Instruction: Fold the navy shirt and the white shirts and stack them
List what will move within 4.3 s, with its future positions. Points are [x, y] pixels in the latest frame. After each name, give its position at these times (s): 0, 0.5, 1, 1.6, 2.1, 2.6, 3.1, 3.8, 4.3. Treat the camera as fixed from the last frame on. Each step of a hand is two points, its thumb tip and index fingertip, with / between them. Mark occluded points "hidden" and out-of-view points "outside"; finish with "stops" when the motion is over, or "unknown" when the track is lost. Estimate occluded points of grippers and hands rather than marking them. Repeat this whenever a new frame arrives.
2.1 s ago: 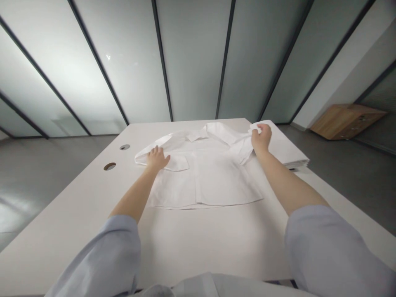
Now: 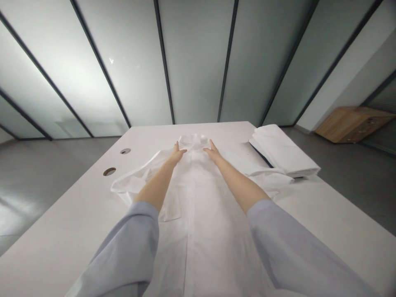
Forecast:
white long-sleeved shirt: [198, 210] [202, 211] [200, 186] stops
left hand: [186, 151]/[182, 145] [196, 179]/[189, 170] [200, 171]/[191, 162] [197, 173]/[193, 167] stops
right hand: [205, 150]/[207, 142] [205, 177]/[207, 171] [205, 164]/[206, 160] [206, 168]/[206, 165] [229, 164]/[234, 159] [256, 143]/[249, 140] [228, 146]/[225, 149] [230, 163]/[230, 153] [234, 156]/[232, 156]

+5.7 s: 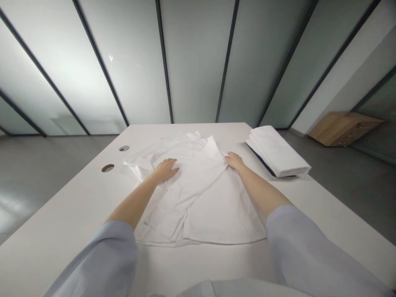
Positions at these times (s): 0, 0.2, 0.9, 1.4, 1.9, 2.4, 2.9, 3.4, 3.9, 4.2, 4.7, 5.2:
white long-sleeved shirt: [198, 183] [196, 186] [195, 199] [197, 202] [195, 200] [195, 199] [194, 198] [197, 193] [196, 180] stops
left hand: [177, 169]/[176, 161] [178, 169]/[176, 161] [179, 177]/[176, 168] unknown
right hand: [226, 157]/[225, 157] [229, 159]/[227, 161] [217, 149]/[217, 148] [220, 148]/[219, 148] [224, 150]/[223, 153] [235, 160]/[233, 160] [214, 163]/[218, 155] [212, 162]/[214, 155] [203, 170]/[205, 162] [203, 170]/[205, 162] [207, 167]/[207, 162] [214, 167]/[213, 163]

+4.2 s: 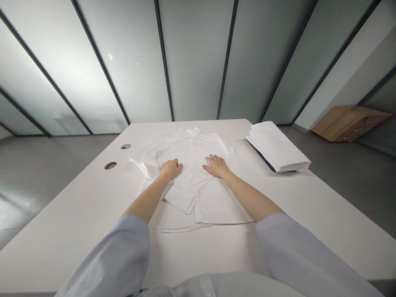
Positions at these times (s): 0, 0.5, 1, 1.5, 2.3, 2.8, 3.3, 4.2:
right hand: [203, 166]/[205, 159] [207, 164]/[207, 159] [215, 163]/[213, 160] [214, 162]/[212, 159] [221, 155]/[223, 155] [237, 166]/[239, 163] [244, 174]/[238, 167] [245, 173]/[242, 172]

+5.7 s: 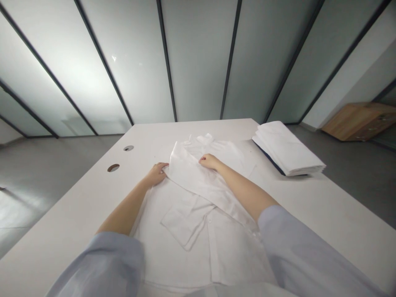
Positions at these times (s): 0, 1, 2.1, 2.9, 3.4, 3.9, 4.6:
white long-sleeved shirt: [204, 202] [203, 204] [203, 201] [202, 197] [203, 198] [204, 189] [203, 175]
left hand: [164, 174]/[169, 165] [169, 176]/[171, 176] [163, 157]/[167, 155] [171, 153]/[166, 150] [162, 159]/[159, 160] [169, 157]/[167, 151] [186, 161]/[178, 154]
right hand: [199, 163]/[200, 164] [181, 144]/[182, 139] [218, 160]/[217, 155] [234, 151]/[235, 152] [237, 157]/[242, 161] [236, 153]/[238, 149] [219, 157]/[216, 157]

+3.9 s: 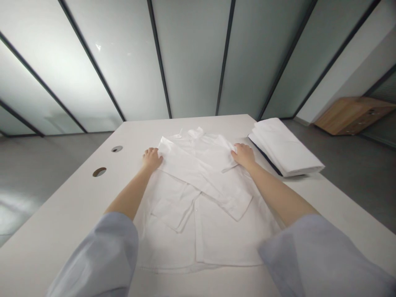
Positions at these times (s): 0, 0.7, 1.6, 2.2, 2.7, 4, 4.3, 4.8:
white long-sleeved shirt: [198, 190] [197, 175] [197, 172] [196, 173] [196, 174] [196, 173] [196, 173] [195, 183]
left hand: [161, 157]/[158, 151] [180, 161]/[170, 154] [190, 155]/[193, 153] [178, 145]/[181, 142] [182, 144]/[184, 145] [182, 157]/[184, 155] [179, 162]/[174, 154] [178, 173]/[171, 163]
right hand: [231, 151]/[233, 148] [214, 156]/[211, 156] [225, 163]/[219, 160] [210, 166]/[209, 166] [193, 174]/[188, 171] [217, 171]/[215, 163] [233, 174]/[231, 165] [212, 183]/[212, 172]

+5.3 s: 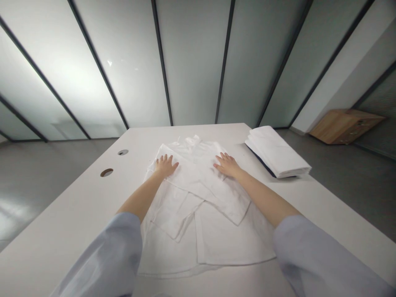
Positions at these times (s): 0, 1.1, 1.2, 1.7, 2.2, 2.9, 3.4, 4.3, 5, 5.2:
white long-sleeved shirt: [198, 196] [198, 214] [198, 216] [198, 216] [197, 214] [198, 218] [197, 218] [197, 219] [199, 218] [198, 212]
left hand: [177, 164]/[171, 157] [181, 167]/[175, 160] [181, 170]/[174, 163] [177, 160]/[174, 157] [178, 156]/[178, 155] [176, 157]/[179, 158] [191, 162]/[187, 152] [182, 162]/[175, 156] [189, 191]/[183, 179] [189, 184]/[183, 174]
right hand: [214, 165]/[216, 158] [212, 166]/[214, 160] [213, 169]/[215, 162] [211, 156]/[210, 153] [210, 155]/[209, 155] [216, 155]/[211, 155] [200, 159]/[200, 154] [208, 159]/[212, 155] [209, 188]/[210, 180] [204, 186]/[209, 173]

